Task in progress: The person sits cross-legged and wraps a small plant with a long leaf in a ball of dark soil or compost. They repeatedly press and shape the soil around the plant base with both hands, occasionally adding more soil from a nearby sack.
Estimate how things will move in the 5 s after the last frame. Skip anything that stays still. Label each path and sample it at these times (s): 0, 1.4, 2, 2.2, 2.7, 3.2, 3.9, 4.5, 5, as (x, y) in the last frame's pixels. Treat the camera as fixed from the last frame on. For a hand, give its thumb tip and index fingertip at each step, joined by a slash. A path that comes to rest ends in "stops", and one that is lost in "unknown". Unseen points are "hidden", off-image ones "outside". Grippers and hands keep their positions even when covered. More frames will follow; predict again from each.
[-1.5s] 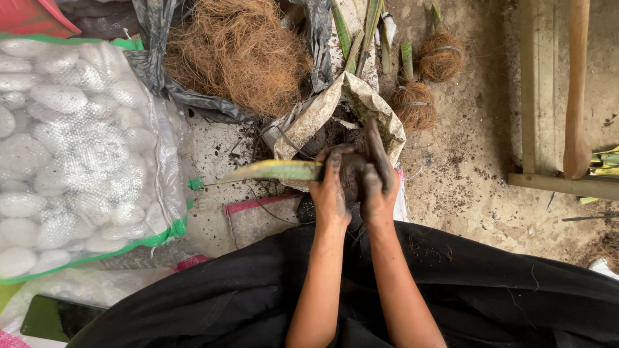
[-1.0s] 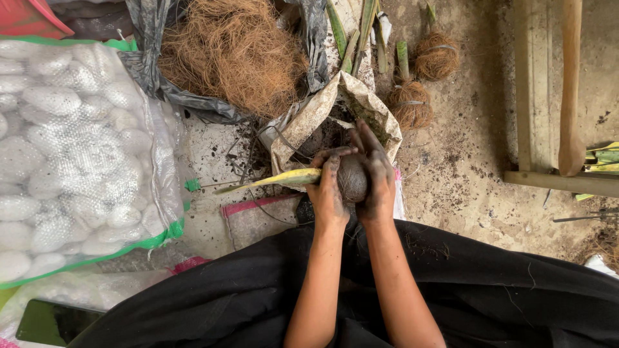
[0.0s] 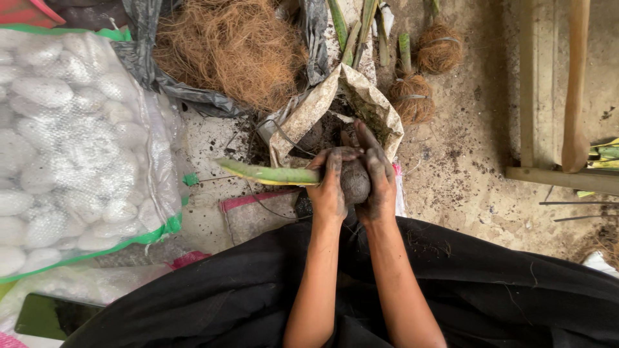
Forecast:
soil ball with long-leaf plant: (352, 181) (352, 177) (346, 172) (346, 177) (349, 171) (347, 171) (349, 158) (345, 160) (341, 175)
left hand: (339, 150)/(346, 147) (339, 150)/(344, 146) (332, 149)/(334, 143) (326, 148)/(334, 147) (331, 146)/(338, 145) (331, 144)/(336, 143) (335, 133)/(342, 129) (324, 133)/(333, 134) (324, 154)/(333, 148)
right hand: (377, 162)/(363, 129) (367, 160)/(355, 134) (365, 162)/(362, 124) (372, 157)/(360, 123) (373, 163)/(372, 125) (370, 160)/(368, 124) (367, 148)/(365, 111) (369, 137)/(361, 115) (366, 152)/(355, 131)

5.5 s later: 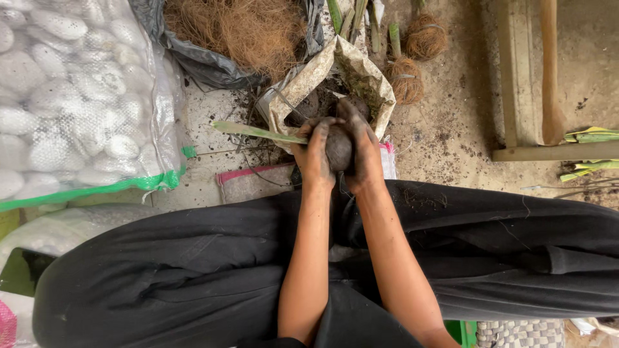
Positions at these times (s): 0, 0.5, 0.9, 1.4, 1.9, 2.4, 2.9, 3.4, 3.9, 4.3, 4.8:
soil ball with long-leaf plant: (337, 148) (346, 150) (338, 143) (307, 141) (325, 143) (321, 143) (319, 139) (319, 139) (328, 129) (335, 135) (332, 127)
left hand: (325, 121)/(325, 119) (337, 126)/(335, 121) (314, 120)/(333, 113) (273, 130)/(288, 117) (297, 122)/(310, 117) (291, 123)/(303, 117) (284, 122)/(304, 116) (289, 119)/(299, 111) (296, 118)/(294, 109) (330, 117)/(322, 108) (315, 123)/(306, 117)
right hand: (352, 120)/(342, 104) (364, 124)/(350, 105) (370, 135)/(354, 97) (320, 128)/(322, 114) (341, 116)/(369, 86) (351, 113)/(365, 97) (352, 101)/(365, 90) (372, 71)/(368, 71) (343, 94)/(343, 93) (341, 105)/(346, 93) (336, 134)/(348, 107)

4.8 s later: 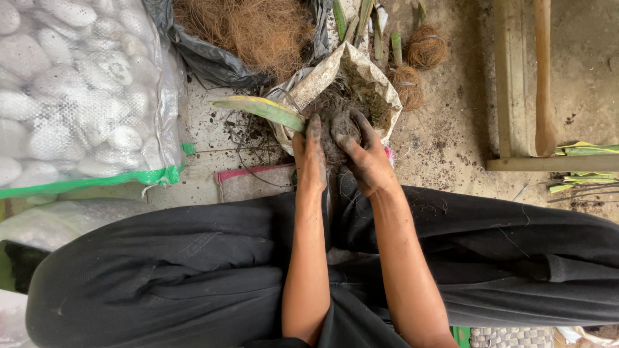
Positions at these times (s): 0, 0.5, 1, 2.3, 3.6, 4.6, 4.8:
soil ball with long-leaf plant: (333, 130) (338, 142) (335, 149) (320, 151) (334, 150) (339, 137) (342, 142)
left hand: (316, 126)/(306, 119) (326, 134)/(315, 117) (328, 133)/(330, 112) (300, 136)/(293, 120) (315, 135)/(326, 124) (338, 135)/(328, 107) (342, 139)/(336, 110)
right hand: (338, 137)/(349, 111) (348, 132)/(353, 115) (345, 130)/(343, 115) (344, 131)/(330, 117) (378, 129)/(346, 113) (353, 136)/(355, 110) (353, 137)/(352, 112)

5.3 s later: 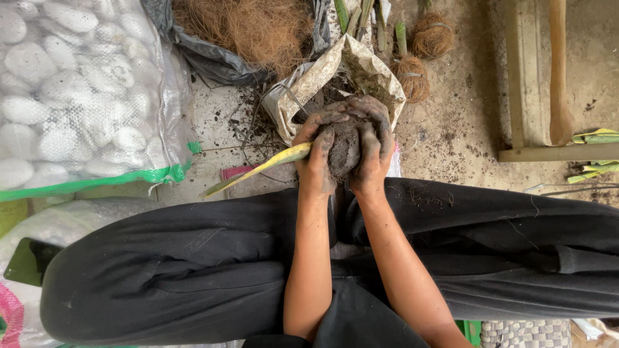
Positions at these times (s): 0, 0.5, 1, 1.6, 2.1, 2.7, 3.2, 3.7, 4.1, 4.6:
soil ball with long-leaf plant: (343, 147) (348, 140) (317, 142) (341, 136) (328, 141) (338, 142) (343, 143) (339, 134) (331, 138) (349, 134)
left hand: (329, 130)/(341, 115) (328, 123)/(342, 103) (261, 139)/(265, 125) (298, 134)/(325, 107) (298, 132)/(311, 116) (315, 129)/(317, 120) (322, 132)/(327, 121) (314, 119)/(315, 104) (319, 125)/(323, 113) (347, 119)/(333, 100)
right hand: (371, 133)/(354, 111) (400, 118)/(359, 108) (322, 170)/(319, 115) (378, 122)/(353, 110) (337, 155)/(329, 116) (336, 139)/(339, 120) (380, 119)/(347, 100) (366, 118)/(354, 106) (364, 120)/(347, 97) (372, 112)/(353, 109)

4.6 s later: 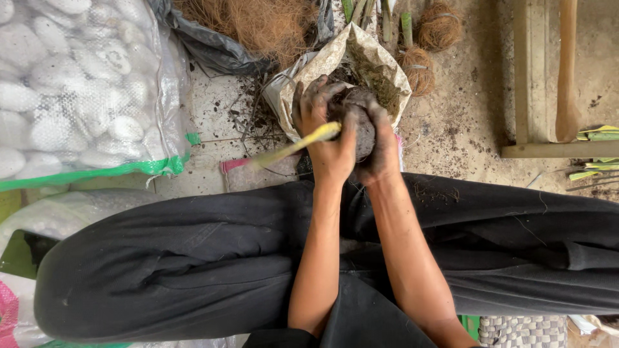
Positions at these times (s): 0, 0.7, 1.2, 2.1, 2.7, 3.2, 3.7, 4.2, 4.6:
soil ball with long-leaf plant: (352, 128) (348, 131) (354, 145) (349, 140) (340, 137) (356, 148) (349, 137) (339, 135) (337, 133)
left hand: (351, 112)/(337, 92) (337, 110)/(347, 102) (338, 117)/(316, 89) (321, 134)/(341, 116) (298, 112)/(330, 101) (333, 119)/(327, 92) (322, 115)/(330, 104) (306, 122)/(310, 106) (315, 125)/(303, 105)
right hand: (377, 105)/(356, 102) (371, 104)/(361, 93) (362, 122)/(349, 112) (391, 109)/(356, 83) (344, 129)/(344, 104) (380, 119)/(345, 107) (387, 130)/(365, 96) (334, 140)/(338, 105) (350, 127)/(346, 100)

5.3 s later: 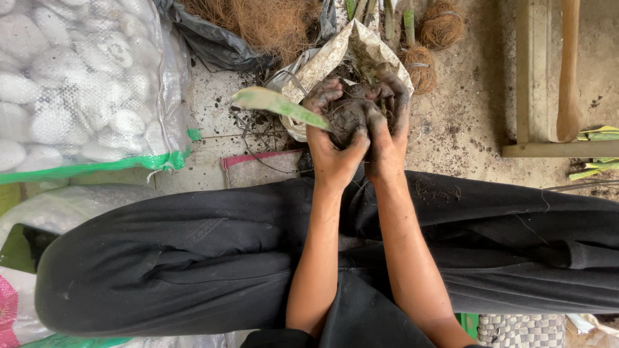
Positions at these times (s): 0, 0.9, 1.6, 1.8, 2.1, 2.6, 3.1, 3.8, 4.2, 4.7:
soil ball with long-leaf plant: (347, 123) (354, 129) (354, 135) (353, 141) (344, 132) (352, 139) (349, 143) (344, 134) (348, 136) (353, 144)
left hand: (366, 124)/(335, 88) (313, 115)/(339, 105) (325, 122)/(330, 90) (331, 124)/(348, 109) (308, 110)/(331, 97) (339, 120)/(343, 111) (345, 117)/(324, 92) (303, 115)/(304, 101) (324, 116)/(332, 101) (352, 124)/(355, 116)
right hand: (373, 110)/(389, 78) (394, 140)/(365, 109) (400, 102)/(359, 84) (370, 109)/(355, 106) (377, 130)/(347, 113) (409, 100)/(353, 88) (368, 118)/(343, 109) (372, 134)/(349, 113) (367, 130)/(348, 105) (385, 105)/(352, 83)

